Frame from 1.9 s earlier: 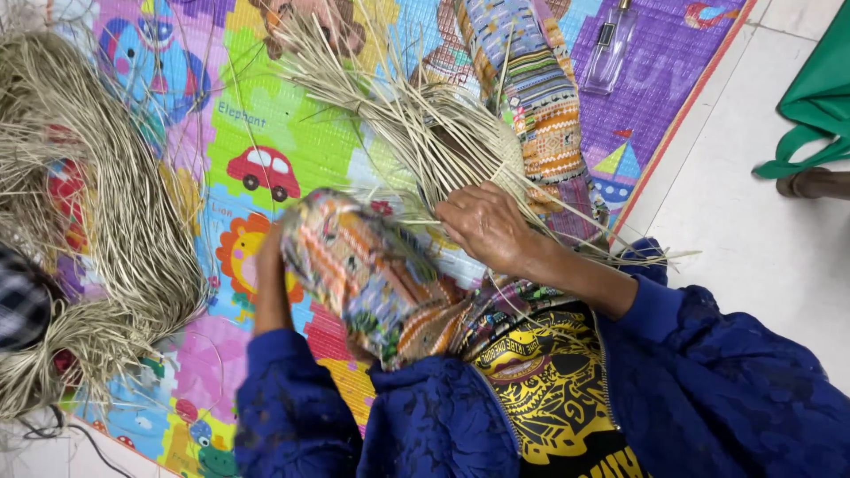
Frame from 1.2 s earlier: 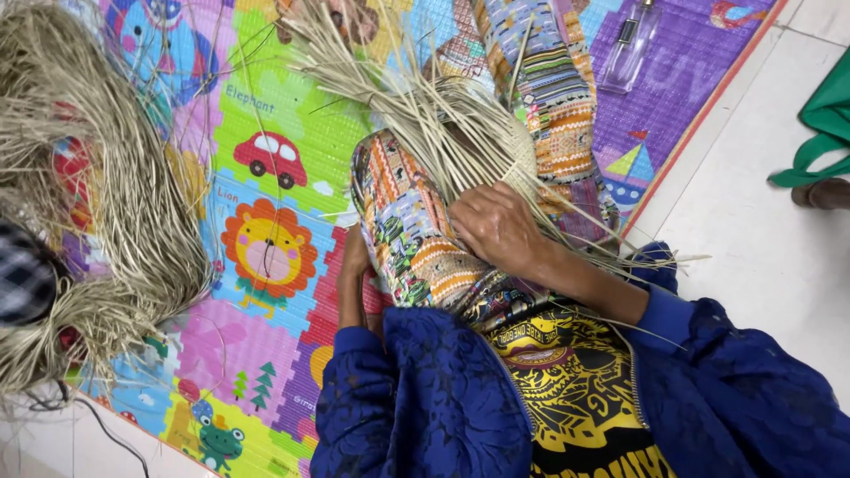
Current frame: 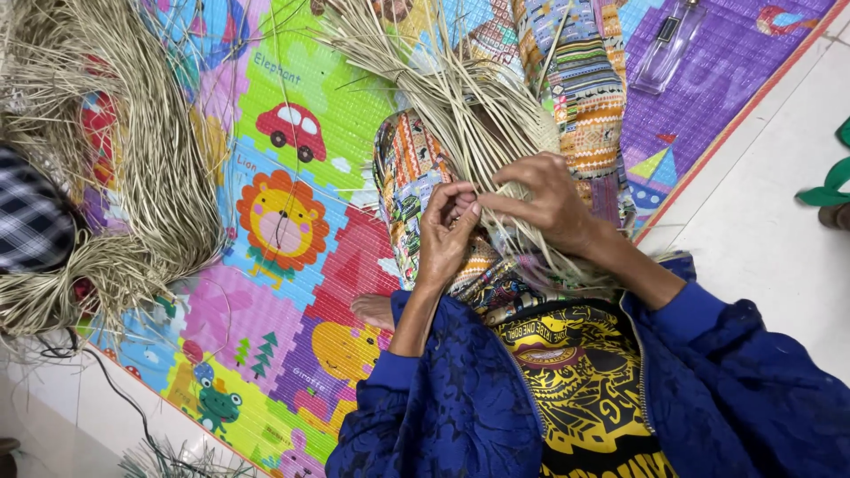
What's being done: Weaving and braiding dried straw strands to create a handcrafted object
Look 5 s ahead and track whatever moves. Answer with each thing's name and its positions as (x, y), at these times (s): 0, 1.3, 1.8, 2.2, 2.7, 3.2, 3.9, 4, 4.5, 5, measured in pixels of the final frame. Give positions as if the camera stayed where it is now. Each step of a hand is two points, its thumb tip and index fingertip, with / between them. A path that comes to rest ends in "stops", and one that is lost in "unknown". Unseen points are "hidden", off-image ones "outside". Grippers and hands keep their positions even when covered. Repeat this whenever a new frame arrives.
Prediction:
left hand: (478, 206)/(474, 186) (477, 208)/(477, 197) (483, 205)/(465, 179) (482, 202)/(474, 187) (483, 207)/(484, 200) (485, 203)/(471, 185) (486, 204)/(486, 163) (486, 202)/(479, 161) (487, 202)/(488, 194) (489, 194)/(482, 176)
right hand: (481, 203)/(483, 193) (485, 218)/(492, 208) (471, 186)/(473, 178) (489, 207)/(495, 178) (492, 210)/(500, 199) (485, 178)/(486, 172) (497, 201)/(499, 165) (498, 202)/(501, 169) (502, 195)/(507, 193) (490, 186)/(504, 167)

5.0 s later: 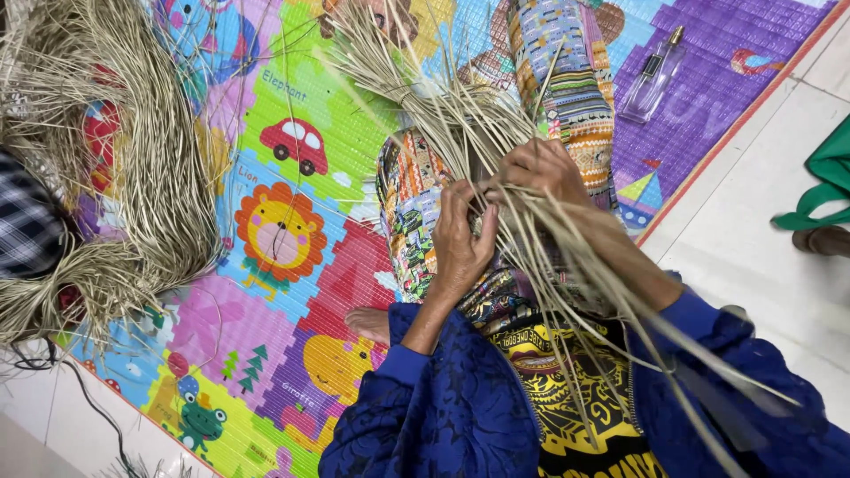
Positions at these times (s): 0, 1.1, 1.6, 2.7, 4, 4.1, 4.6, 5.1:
left hand: (488, 206)/(483, 189) (500, 202)/(493, 186) (497, 203)/(471, 134) (497, 194)/(491, 189) (497, 193)/(489, 178) (496, 194)/(487, 176) (495, 193)/(494, 182) (497, 192)/(499, 184)
right hand: (489, 200)/(503, 183) (512, 196)/(517, 185) (543, 209)/(534, 164) (501, 196)/(506, 184) (503, 177)/(509, 167) (497, 178)/(504, 169) (516, 199)/(514, 184) (512, 193)/(511, 182)

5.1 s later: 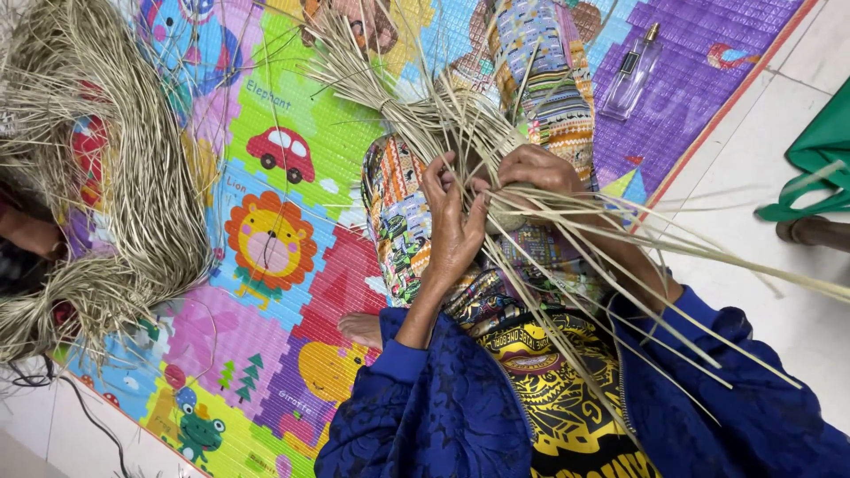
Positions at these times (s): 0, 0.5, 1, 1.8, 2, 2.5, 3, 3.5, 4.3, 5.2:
left hand: (485, 194)/(486, 186) (491, 190)/(478, 170) (493, 186)/(486, 178) (495, 188)/(483, 171) (493, 191)/(483, 169) (494, 188)/(490, 184) (491, 187)/(482, 171) (490, 191)/(467, 150) (494, 188)/(446, 136) (497, 187)/(475, 149)
right hand: (501, 195)/(499, 184) (482, 169)/(487, 159) (516, 204)/(503, 189) (505, 187)/(501, 184) (498, 159)/(495, 149) (513, 185)/(513, 163) (523, 198)/(514, 189) (523, 161)/(516, 140) (508, 204)/(494, 178) (504, 186)/(498, 178)

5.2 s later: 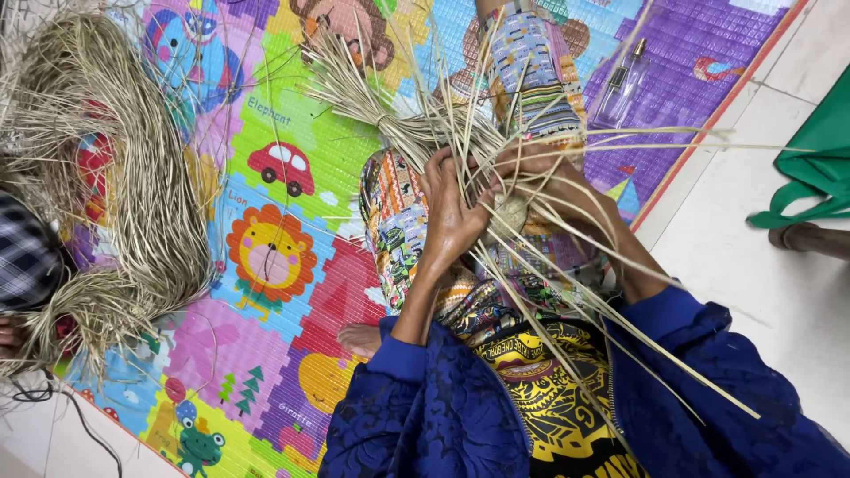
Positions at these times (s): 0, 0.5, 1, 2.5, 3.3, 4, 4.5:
left hand: (494, 193)/(471, 157) (496, 191)/(484, 181) (490, 187)/(482, 180) (497, 195)/(479, 159) (497, 197)/(489, 183) stops
right hand: (500, 193)/(495, 185) (497, 181)/(496, 159) (509, 199)/(502, 175) (527, 174)/(525, 150) (524, 189)/(518, 165) (533, 187)/(513, 179) (514, 202)/(507, 185)

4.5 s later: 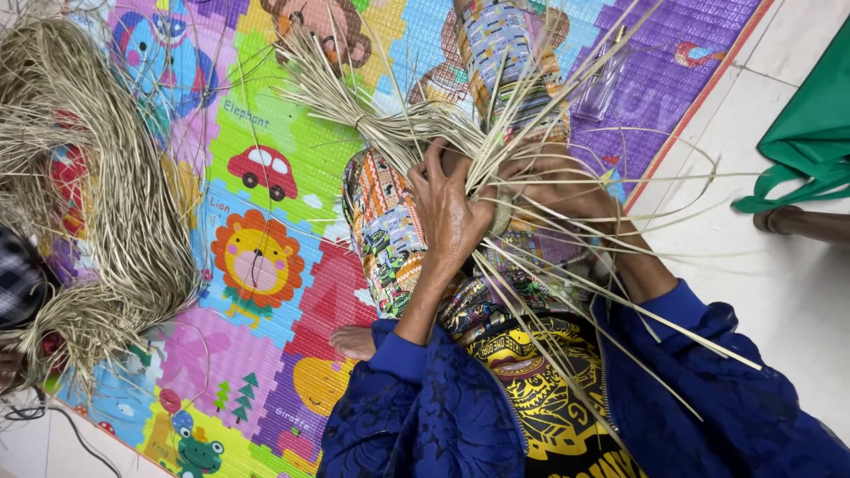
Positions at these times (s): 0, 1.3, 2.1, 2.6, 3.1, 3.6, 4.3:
partly woven straw piece: (473, 162) (469, 162) (472, 176) (475, 186) (466, 181) (462, 176) (458, 177)
left hand: (488, 188)/(478, 174) (484, 187)/(477, 173) (498, 179)/(489, 162) (461, 123)/(464, 99) (380, 103)/(351, 102) (536, 251)/(528, 208) (528, 238)/(521, 221)
right hand: (501, 198)/(493, 180) (503, 193)/(520, 152) (531, 189)/(519, 169) (564, 299)/(557, 315) (635, 208)/(650, 182) (508, 170)/(504, 166) (498, 179)/(503, 171)

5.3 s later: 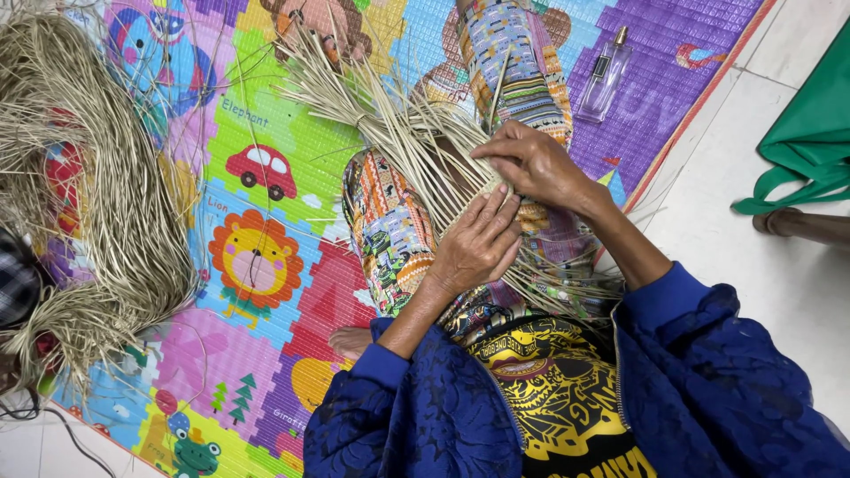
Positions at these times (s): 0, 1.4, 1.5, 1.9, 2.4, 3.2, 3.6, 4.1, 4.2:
left hand: (521, 236)/(516, 221) (500, 218)/(484, 212) (490, 220)/(478, 215) (437, 227)/(424, 217) (461, 241)/(457, 251) (482, 185)/(476, 183) (466, 206)/(454, 215) (440, 240)/(443, 245) (438, 239)/(440, 239)
right hand: (497, 162)/(479, 154) (499, 182)/(497, 169) (496, 180)/(496, 168) (493, 177)/(493, 177) (399, 298)/(400, 296) (479, 156)/(469, 147) (487, 174)/(481, 168) (485, 167)/(486, 164) (487, 167)/(487, 165)

